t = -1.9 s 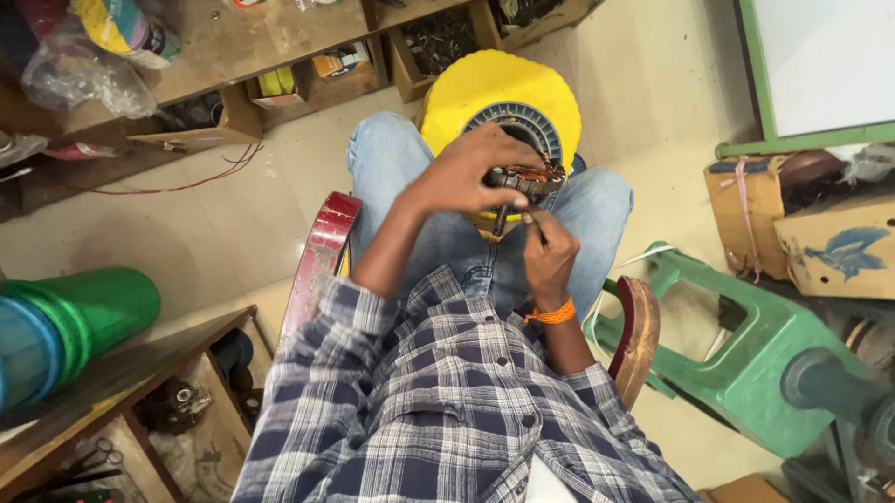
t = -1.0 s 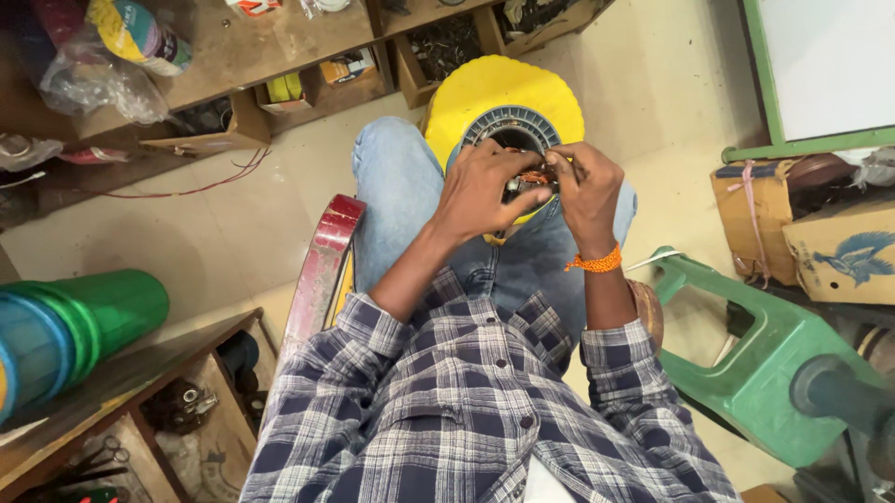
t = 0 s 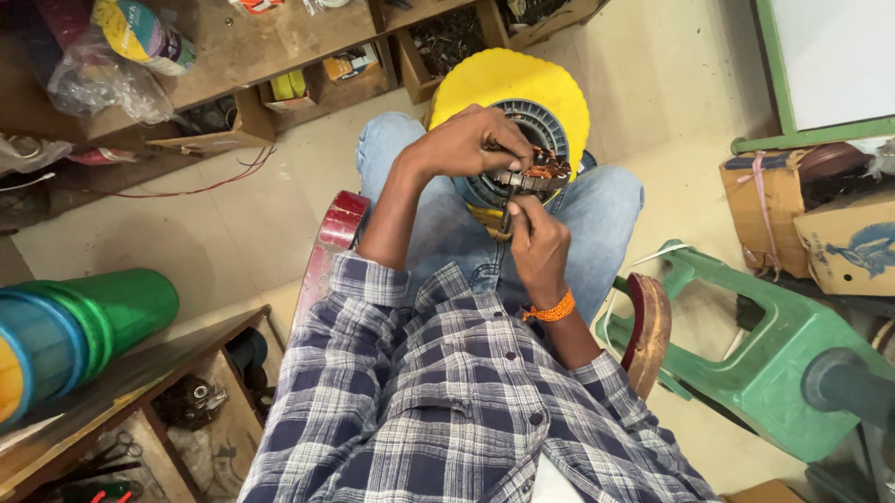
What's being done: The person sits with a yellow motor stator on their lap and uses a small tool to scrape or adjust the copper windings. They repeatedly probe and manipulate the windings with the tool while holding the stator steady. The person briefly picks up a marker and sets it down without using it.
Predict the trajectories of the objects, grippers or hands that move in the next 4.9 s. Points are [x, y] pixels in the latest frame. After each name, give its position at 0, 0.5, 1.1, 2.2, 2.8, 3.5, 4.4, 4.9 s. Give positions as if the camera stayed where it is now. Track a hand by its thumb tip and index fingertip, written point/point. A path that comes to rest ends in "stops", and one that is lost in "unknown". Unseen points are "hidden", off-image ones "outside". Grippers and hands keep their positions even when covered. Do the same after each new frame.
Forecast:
small thin dark hand tool: [524, 218] [598, 219] [574, 161] [533, 216] [577, 225] [577, 158] [526, 225] [594, 225]
left hand: [517, 170]/[529, 165] [537, 197]/[528, 155] [545, 186]/[519, 167] [516, 173]/[526, 164] [536, 203]/[542, 165] [536, 162]/[539, 152] [514, 173]/[522, 166] [522, 206]/[533, 171]
right hand: [514, 204]/[515, 202] [577, 207]/[580, 200] [554, 155]/[561, 150] [519, 205]/[522, 201] [560, 213]/[564, 207] [552, 151]/[567, 152] [509, 213]/[512, 213] [577, 212]/[581, 206]

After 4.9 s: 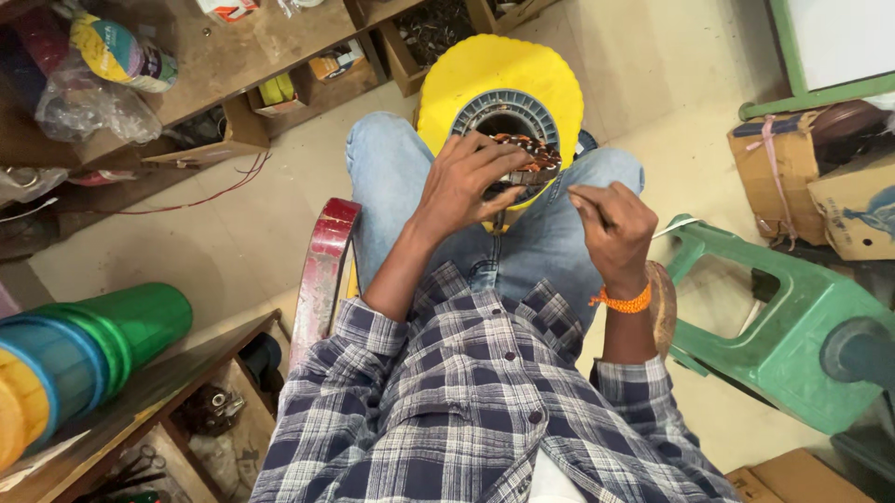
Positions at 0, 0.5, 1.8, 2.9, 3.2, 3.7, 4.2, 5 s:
small thin dark hand tool: [593, 207] [562, 143] [527, 226] [555, 154] [566, 153] [560, 148] [551, 127] [517, 205]
left hand: [518, 194]/[525, 156] [536, 165]/[529, 137] [508, 155]/[506, 155] [521, 184]/[522, 142] [515, 183]/[515, 150] [516, 184]/[515, 153] [536, 171]/[522, 135] [503, 156]/[506, 152]
right hand: [574, 195]/[578, 188] [542, 135]/[551, 131] [511, 214]/[507, 214] [531, 149]/[536, 148] [546, 148]/[548, 146] [537, 141]/[541, 142] [534, 119]/[535, 119] [500, 194]/[507, 194]

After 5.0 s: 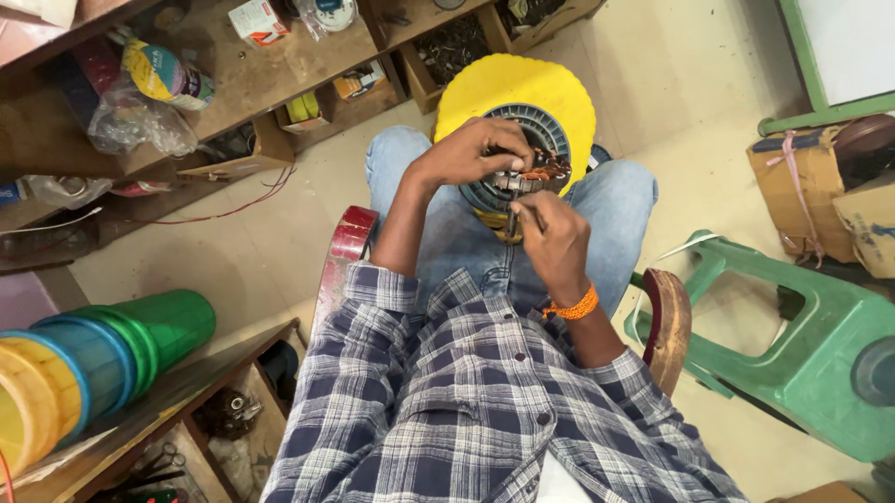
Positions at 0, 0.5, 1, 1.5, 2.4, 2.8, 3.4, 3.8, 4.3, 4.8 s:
small thin dark hand tool: [533, 217] [581, 195] [550, 211] [537, 216] [555, 225] [589, 184] [585, 160] [549, 210] [536, 215] [592, 221]
left hand: [519, 169]/[523, 165] [547, 179]/[566, 144] [532, 170]/[538, 164] [519, 162]/[525, 157] [535, 203]/[546, 167] [535, 194]/[536, 161] [549, 163]/[559, 155] [523, 165]/[534, 157] [521, 176]/[525, 160] [535, 207]/[522, 172]
right hand: [516, 205]/[523, 206] [566, 179]/[560, 182] [533, 197]/[534, 196] [520, 202]/[521, 202] [539, 212]/[536, 219] [568, 178]/[570, 175] [564, 156]/[575, 154] [534, 192]/[536, 190] [520, 201]/[523, 197] [575, 210]/[576, 205]

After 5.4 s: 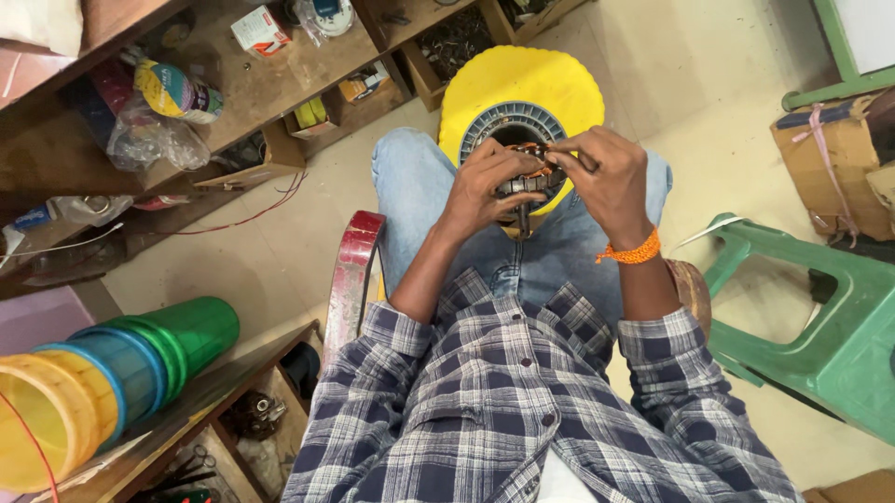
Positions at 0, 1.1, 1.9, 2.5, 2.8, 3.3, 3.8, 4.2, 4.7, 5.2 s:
motor stator with copper windings: [527, 170] [534, 171] [530, 158] [526, 165] [529, 167] [530, 164] [524, 151] [513, 161] [522, 168] [525, 168]
small thin dark hand tool: [579, 158] [551, 223] [576, 150] [546, 196] [534, 214] [584, 187] [578, 144] [554, 170] [531, 213] [561, 229]
left hand: [543, 202]/[540, 166] [530, 207]/[530, 173] [545, 160]/[537, 129] [512, 164]/[522, 155] [520, 170]/[525, 151] [536, 194]/[541, 153] [549, 155]/[549, 138] [520, 150]/[526, 143] [511, 170]/[518, 162] [529, 197]/[521, 162]
right hand: [550, 156]/[557, 146] [540, 214]/[540, 209] [552, 143]/[562, 136] [524, 191]/[530, 185] [516, 205]/[524, 203] [561, 180]/[568, 174] [555, 145]/[566, 139] [531, 165]/[539, 157] [513, 197]/[518, 195] [543, 220]/[546, 215]

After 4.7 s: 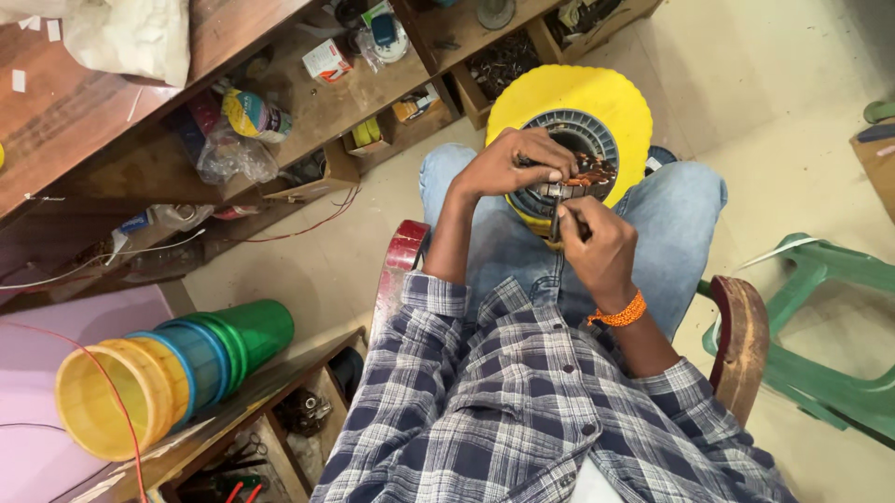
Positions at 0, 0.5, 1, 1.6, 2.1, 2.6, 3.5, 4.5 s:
small thin dark hand tool: [579, 222] [611, 240] [624, 170] [620, 175] [578, 221] [642, 232] [617, 156] [626, 237]
left hand: [560, 181]/[568, 172] [578, 206]/[570, 172] [579, 199]/[569, 169] [581, 169]/[589, 159] [556, 178]/[563, 168] [573, 210]/[565, 176] [591, 174]/[588, 162] [582, 208]/[572, 171]
right hand: [562, 207]/[567, 205] [592, 231]/[595, 225] [602, 166]/[608, 162] [595, 167]/[603, 161] [559, 211]/[566, 208] [619, 222]/[623, 214] [591, 154]/[602, 149] [605, 225]/[604, 219]

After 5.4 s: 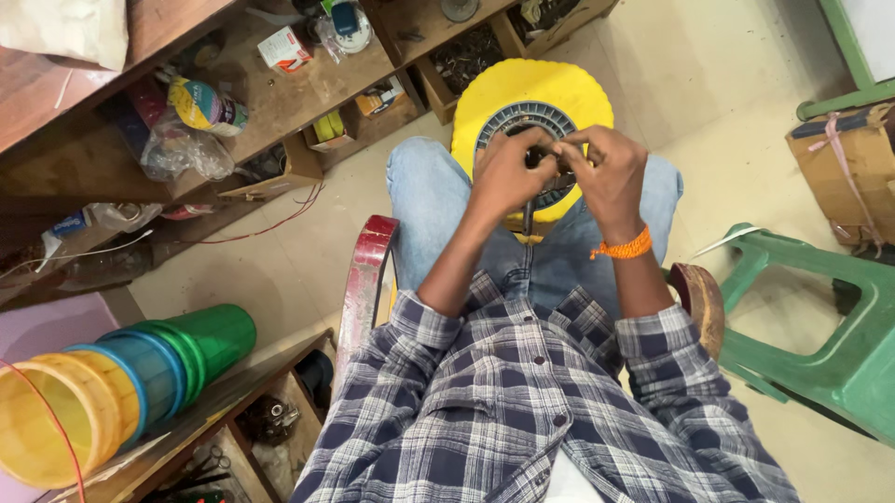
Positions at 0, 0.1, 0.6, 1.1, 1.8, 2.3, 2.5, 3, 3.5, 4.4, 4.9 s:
small thin dark hand tool: [582, 151] [573, 168] [545, 220] [607, 203] [573, 171] [542, 227] [579, 219] [585, 162] [577, 166] [597, 216] [586, 166]
left hand: [554, 160]/[553, 149] [544, 163]/[544, 154] [522, 176]/[530, 164] [542, 201]/[548, 161] [543, 166]/[551, 154] [530, 181]/[538, 165] [549, 207]/[543, 169] [547, 199]/[542, 163] [548, 167]/[550, 161] [547, 204]/[531, 167] [553, 197]/[530, 170]
right hand: [558, 146]/[570, 141] [550, 164]/[561, 158] [527, 211]/[533, 208] [583, 192]/[588, 188] [549, 167]/[559, 163] [527, 215]/[530, 216] [563, 206]/[567, 204] [559, 157]/[568, 150] [553, 160]/[568, 159] [581, 206]/[581, 200] [558, 158]/[569, 154]

